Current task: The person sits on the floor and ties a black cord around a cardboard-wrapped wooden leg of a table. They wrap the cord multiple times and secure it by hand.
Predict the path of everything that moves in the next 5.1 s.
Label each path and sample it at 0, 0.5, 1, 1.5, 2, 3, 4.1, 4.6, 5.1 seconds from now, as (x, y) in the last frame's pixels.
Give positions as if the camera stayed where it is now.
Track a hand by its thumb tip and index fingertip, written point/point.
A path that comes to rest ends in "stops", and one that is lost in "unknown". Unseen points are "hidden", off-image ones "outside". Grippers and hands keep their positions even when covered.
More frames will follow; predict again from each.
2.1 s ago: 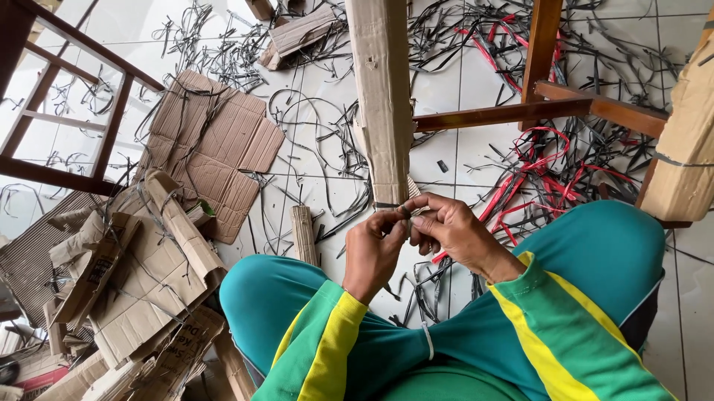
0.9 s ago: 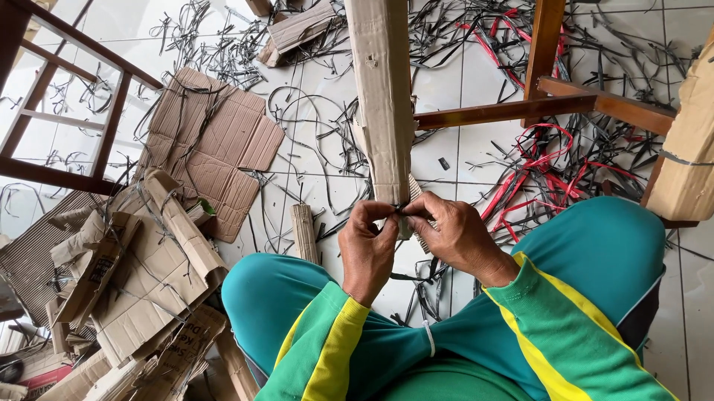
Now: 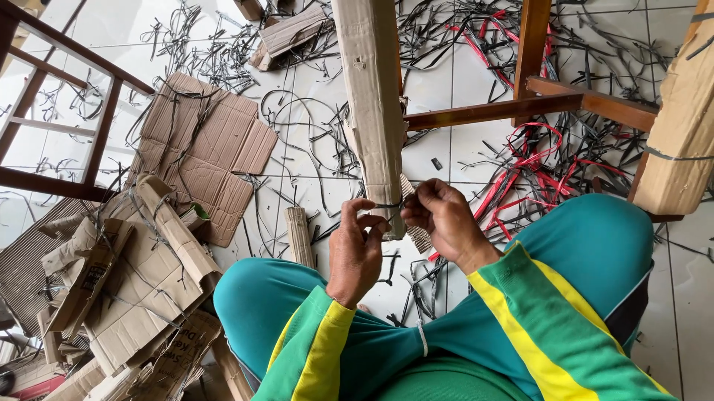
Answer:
black cord: (393, 205) (395, 204) (402, 203) (398, 205) (400, 196) hidden (374, 206) (381, 207) (381, 207)
black cord: hidden hidden hidden hidden hidden hidden hidden (345, 237) (345, 197)
red-handled knife: hidden hidden hidden hidden hidden (554, 235) (393, 234) (398, 251) (444, 246)
left hand: (379, 228)/(373, 207) (378, 226)/(375, 208) (405, 208)/(408, 204) (410, 206)/(403, 206) (404, 195)/(400, 206) (400, 203)/(400, 205) (377, 218)/(376, 225) (361, 215)/(363, 219) (352, 204)/(339, 191)
right hand: (419, 186)/(419, 192) (416, 180)/(421, 185) (440, 206)/(439, 212) (496, 262)/(497, 268) (595, 212)/(609, 222) (544, 242)/(543, 249) (402, 250)/(409, 261) (409, 266)/(415, 276) (433, 252)/(444, 255)

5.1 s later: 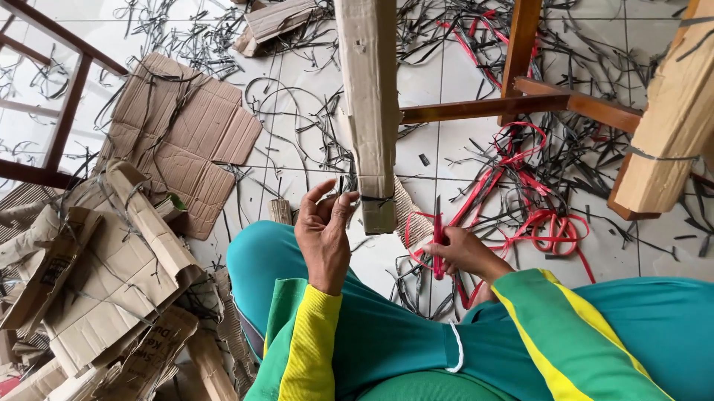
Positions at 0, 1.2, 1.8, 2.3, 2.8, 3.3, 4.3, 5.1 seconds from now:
black cord: (340, 187) (374, 209) (337, 168) (375, 169) (332, 154) (394, 118) (409, 77) (408, 122)
red-handled knife: (437, 239) (436, 262) stops
left hand: (348, 194)/(334, 181) (325, 164)/(325, 163) (181, 146)/(186, 150) (177, 157)/(179, 158) (309, 135)/(309, 132) (366, 69)/(364, 69) (339, 16)/(360, 24) (346, 2)/(378, 43)
right hand: (424, 247)/(434, 249) (368, 232)/(380, 235) (503, 165)/(497, 170) (526, 143)/(524, 148) (436, 177)/(438, 134) (394, 145)/(381, 166) (391, 12)/(387, 18) (410, 26)/(399, 65)

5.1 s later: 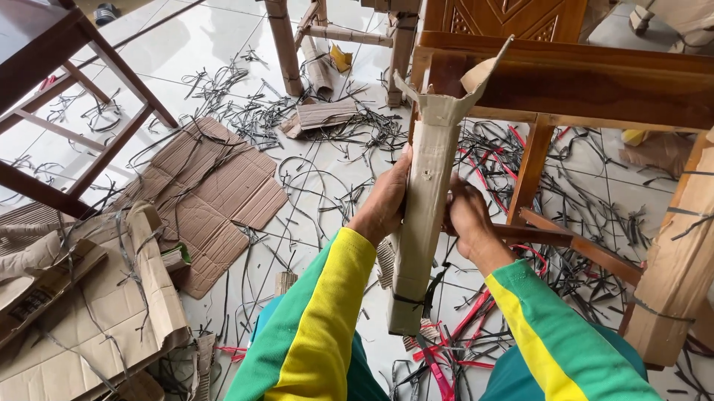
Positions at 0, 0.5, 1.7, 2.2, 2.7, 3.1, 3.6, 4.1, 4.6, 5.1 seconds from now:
black cord: (446, 239) (469, 248) (439, 173) (432, 183) (437, 219) (435, 167) (440, 174) (443, 166) (439, 161) (447, 159)
left hand: (418, 143)/(432, 174) (419, 167)/(425, 181) (436, 154)/(435, 152) (445, 155)/(446, 167) (441, 173)/(444, 173) (435, 175)/(430, 153) (430, 178)/(435, 185) (429, 170)/(433, 162) (428, 163)/(434, 156) (444, 162)/(445, 154)
right hand: (457, 166)/(444, 191) (446, 213)/(447, 219) (448, 175)/(438, 177) (425, 206)/(427, 212) (446, 156)/(449, 155) (468, 148)/(462, 161) (465, 158)/(460, 172) (453, 165)/(451, 153) (449, 166)/(446, 155) (456, 151)/(453, 154)

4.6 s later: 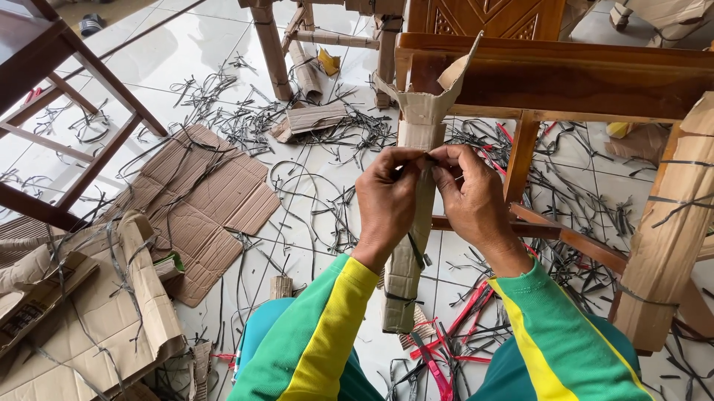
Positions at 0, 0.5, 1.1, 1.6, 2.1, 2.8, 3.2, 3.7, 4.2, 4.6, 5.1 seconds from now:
black cord: (427, 159) (434, 157) (427, 170) (430, 155) (420, 152) (420, 154) (421, 155) (426, 168) (419, 166) (445, 158) (451, 142)
left hand: (416, 162)/(422, 154) (431, 161)/(432, 153) (426, 171)/(433, 167) (414, 158)/(422, 153) (420, 158)/(407, 141) (406, 158)/(391, 164) (404, 171)/(409, 189) (415, 157)/(424, 160) (399, 141)/(410, 154) (457, 140)/(461, 140) (443, 149)/(459, 110)
right hand: (436, 164)/(433, 154) (443, 149)/(440, 152) (438, 171)/(434, 176) (438, 160)/(426, 146) (433, 152)/(424, 145) (451, 148)/(452, 158) (448, 147)/(443, 156) (451, 141)/(450, 147) (448, 145)/(447, 150) stops

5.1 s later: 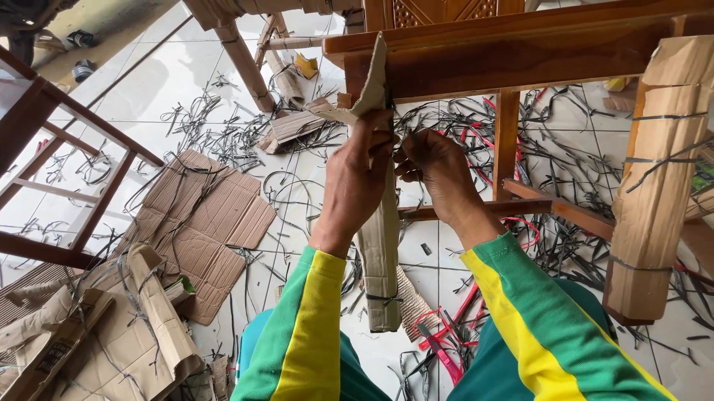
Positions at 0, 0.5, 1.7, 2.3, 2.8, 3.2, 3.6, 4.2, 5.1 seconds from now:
black cord: (399, 139) (407, 142) (393, 146) (392, 151) (384, 150) (380, 153) (384, 154) (384, 155) (378, 156)
left hand: (387, 149)/(391, 109) (389, 143)/(387, 138) (390, 162)/(381, 132) (384, 164)/(380, 126) (380, 163)/(375, 137) (373, 158)/(368, 141) (379, 162)/(380, 159) (364, 165)/(365, 167) (357, 172)/(354, 167)
right hand: (405, 142)/(403, 150) (412, 176)/(409, 196) (403, 148)/(405, 150) (399, 147)/(408, 146) (388, 157)/(382, 152) (391, 155)/(383, 153) (389, 154)/(385, 151) (396, 150)/(401, 149) (415, 150)/(416, 163)

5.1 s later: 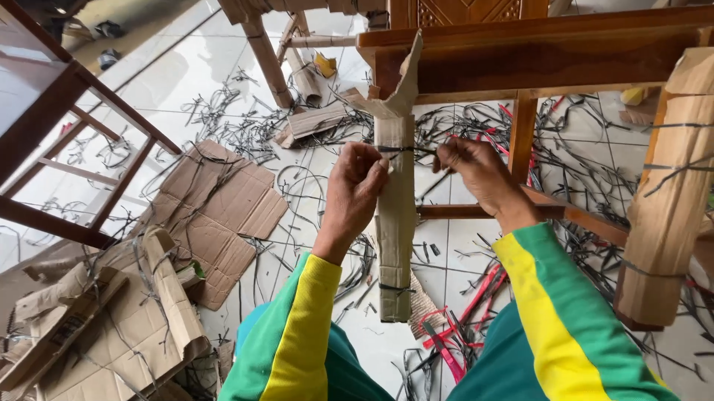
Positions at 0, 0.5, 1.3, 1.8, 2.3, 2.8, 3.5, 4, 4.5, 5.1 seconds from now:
black cord: (443, 173) (442, 219) (448, 231) (436, 236) (445, 211) (418, 222) (418, 198) (417, 198) (417, 198) (416, 208)
left hand: (380, 162)/(377, 158) (429, 193)/(431, 190) (444, 207)/(455, 221) (405, 206)/(417, 219) (374, 200)/(380, 191) (377, 198)/(389, 216) (389, 189)/(394, 202) (390, 189)/(397, 196) (376, 179)/(376, 180) (367, 208)/(369, 220)
right hand: (437, 145)/(436, 158) (440, 222)/(424, 226) (470, 219)/(436, 241) (457, 235)/(448, 248) (450, 213)/(444, 219) (410, 203)/(403, 212) (406, 193)/(406, 205) (407, 193)/(402, 207) (414, 196)/(410, 206) (423, 208)/(422, 218)

